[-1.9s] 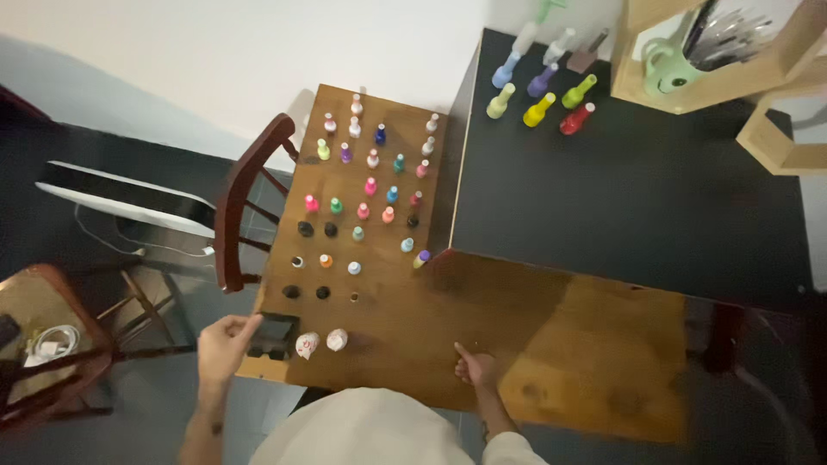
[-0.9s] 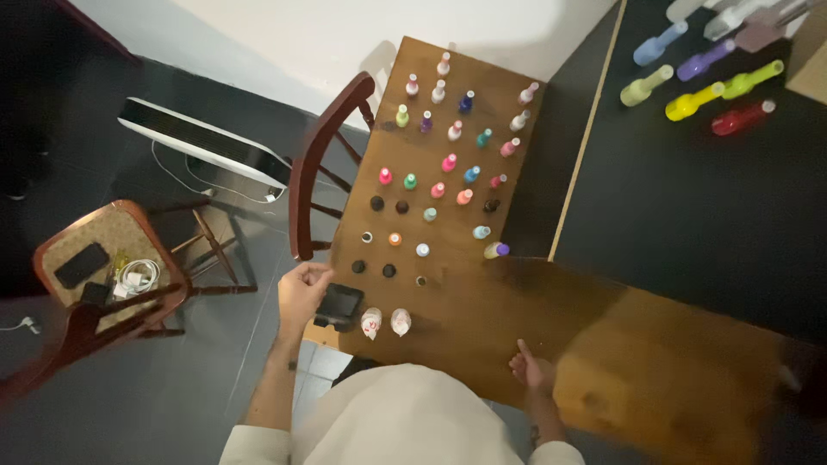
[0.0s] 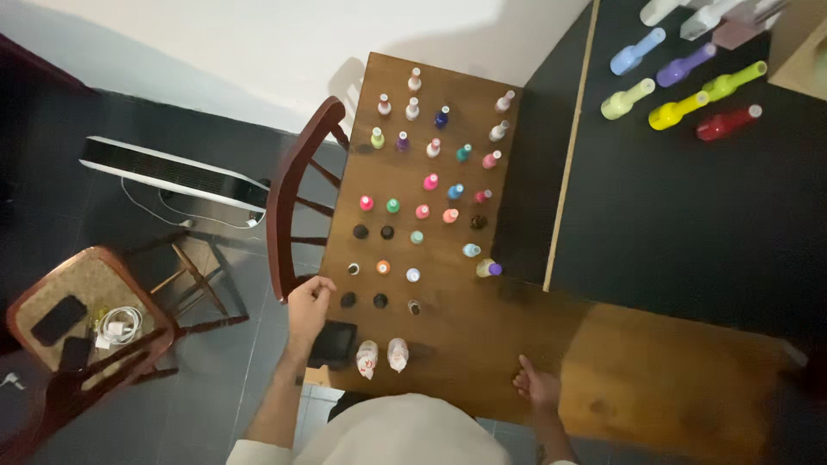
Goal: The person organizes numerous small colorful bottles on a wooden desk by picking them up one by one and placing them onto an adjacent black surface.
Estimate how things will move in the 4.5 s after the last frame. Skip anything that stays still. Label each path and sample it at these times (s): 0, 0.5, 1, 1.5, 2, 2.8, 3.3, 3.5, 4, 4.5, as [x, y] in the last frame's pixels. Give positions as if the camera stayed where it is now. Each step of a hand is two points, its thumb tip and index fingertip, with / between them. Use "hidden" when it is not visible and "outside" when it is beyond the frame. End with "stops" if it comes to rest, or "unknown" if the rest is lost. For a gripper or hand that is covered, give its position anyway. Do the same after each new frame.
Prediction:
light pink nail polish bottle: [491, 160] [491, 160] [491, 160] [491, 160] [491, 160] [491, 160] [491, 160] [491, 160] [488, 148] [484, 132]
left hand: [325, 290]/[333, 295] [348, 261]/[354, 262] [385, 147]/[385, 141] [427, 114]/[428, 115] [439, 111]/[442, 107] [432, 118]/[438, 121] [448, 114]/[452, 106] [492, 141]/[491, 137] [486, 158]/[487, 163] [485, 134]/[490, 129]

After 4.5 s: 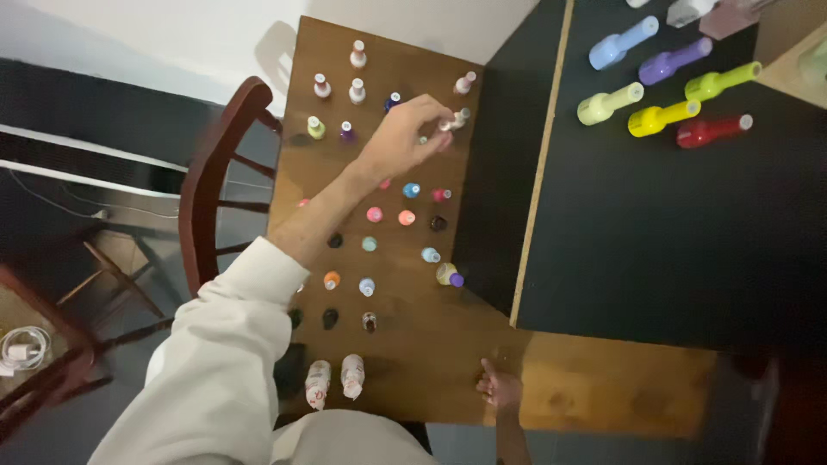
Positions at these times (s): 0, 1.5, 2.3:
light pink nail polish bottle: [443, 130] [304, 287] [409, 268]
left hand: [445, 133]/[450, 127] [311, 292]/[314, 276] [405, 272]/[406, 271]
right hand: [479, 358]/[492, 379] [486, 357]/[484, 375] [480, 347]/[482, 362]

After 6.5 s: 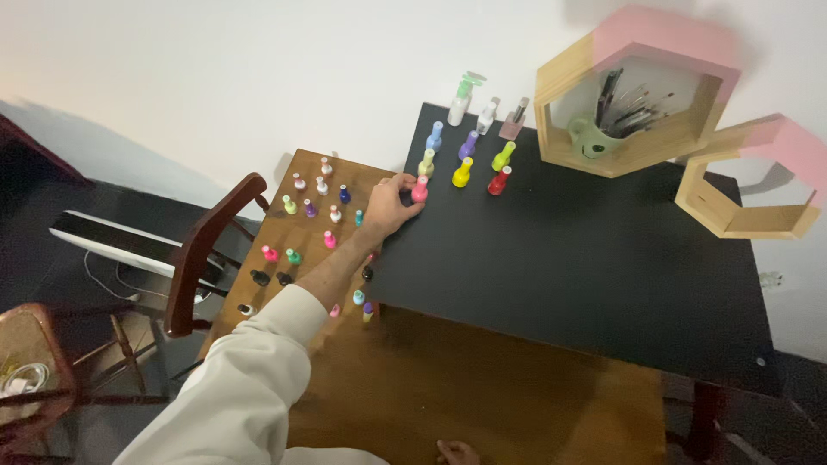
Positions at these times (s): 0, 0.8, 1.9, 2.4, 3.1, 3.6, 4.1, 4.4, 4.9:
light pink nail polish bottle: [335, 311] [335, 311] hidden [340, 316] [315, 264] [455, 211] [460, 197] stops
left hand: [422, 204]/[416, 183] [291, 254]/[284, 244] [351, 332]/[344, 309] [340, 321]/[347, 312] [331, 270]/[322, 258] [458, 216]/[452, 221] [461, 210]/[458, 199] stops
right hand: [437, 441]/[441, 450] [446, 444]/[449, 464] [445, 441]/[462, 450] [442, 440]/[445, 456] [440, 437]/[438, 458] stops

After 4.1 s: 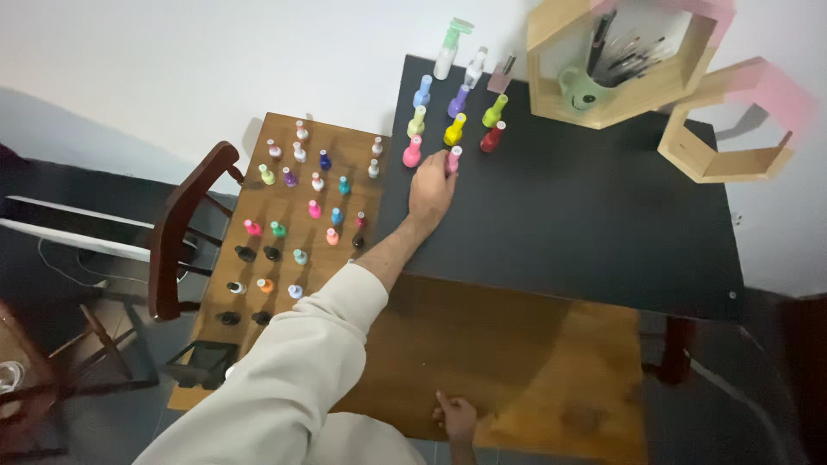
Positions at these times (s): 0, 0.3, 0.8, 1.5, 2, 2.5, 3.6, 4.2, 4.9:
dark blue nail polish bottle: [324, 160] [324, 160] [324, 160] [324, 160] [324, 160] [324, 160] [324, 160] [331, 163] [274, 201]
left hand: [454, 173]/[450, 162] [456, 173]/[450, 166] [457, 174]/[449, 164] [451, 184]/[439, 172] [392, 281]/[390, 280] [258, 309]/[237, 333] [308, 164]/[307, 154] [322, 163]/[327, 167] [272, 187]/[281, 186]
right hand: [438, 391]/[440, 407] [437, 391]/[440, 409] [438, 391]/[440, 408] [438, 393]/[440, 409] [440, 393]/[441, 410] [441, 391]/[441, 416] [437, 408]/[451, 423] [464, 424]/[470, 433] [434, 393]/[462, 397]

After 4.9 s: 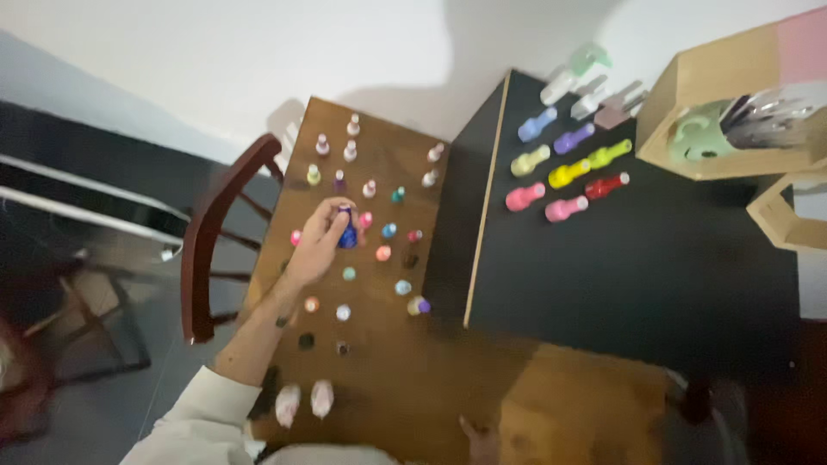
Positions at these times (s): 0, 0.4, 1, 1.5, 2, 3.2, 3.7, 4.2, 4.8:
dark blue nail polish bottle: [346, 230] [374, 355] [439, 384] [582, 257] [595, 217] stops
left hand: [345, 213]/[353, 210] [375, 351]/[385, 341] [443, 391]/[452, 368] [395, 393]/[393, 371] [361, 384]/[361, 376] [380, 386]/[374, 382] [378, 263]/[369, 267] [378, 221]/[386, 223] [381, 226]/[388, 217]
right hand: [460, 414]/[485, 417] [426, 398]/[429, 387] [424, 382]/[434, 366] [559, 258]/[586, 248] [572, 218]/[588, 208] [598, 289]/[618, 275] [456, 423]/[461, 421] [443, 441]/[451, 444] [442, 439]/[449, 442]

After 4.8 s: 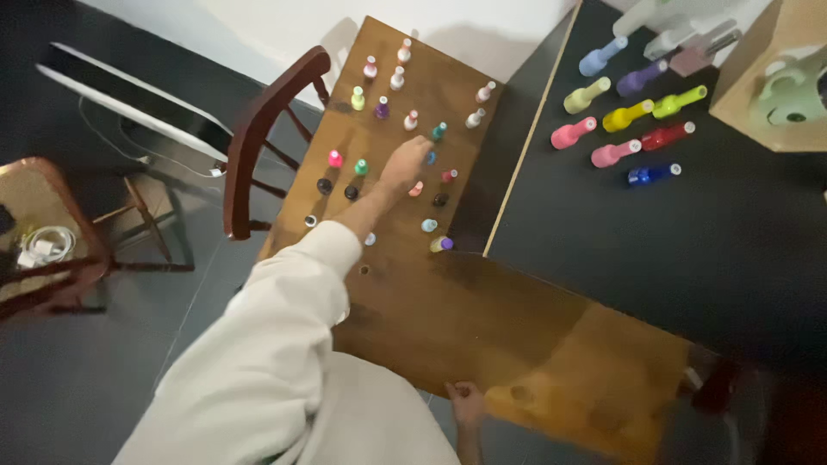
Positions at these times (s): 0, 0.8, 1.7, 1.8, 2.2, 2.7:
sky blue nail polish bottle: [429, 158] [410, 319] [472, 308] [496, 290] [543, 181] [538, 161]
left hand: [418, 166]/[426, 159] [408, 325]/[410, 306] [412, 330]/[418, 306] [404, 339]/[407, 318] [378, 315]/[389, 301] [377, 321]/[387, 308]
right hand: [446, 381]/[452, 386] [408, 342]/[417, 311] [462, 325]/[472, 308] [481, 305]/[498, 289] [531, 199]/[553, 181] [530, 179]/[540, 167]

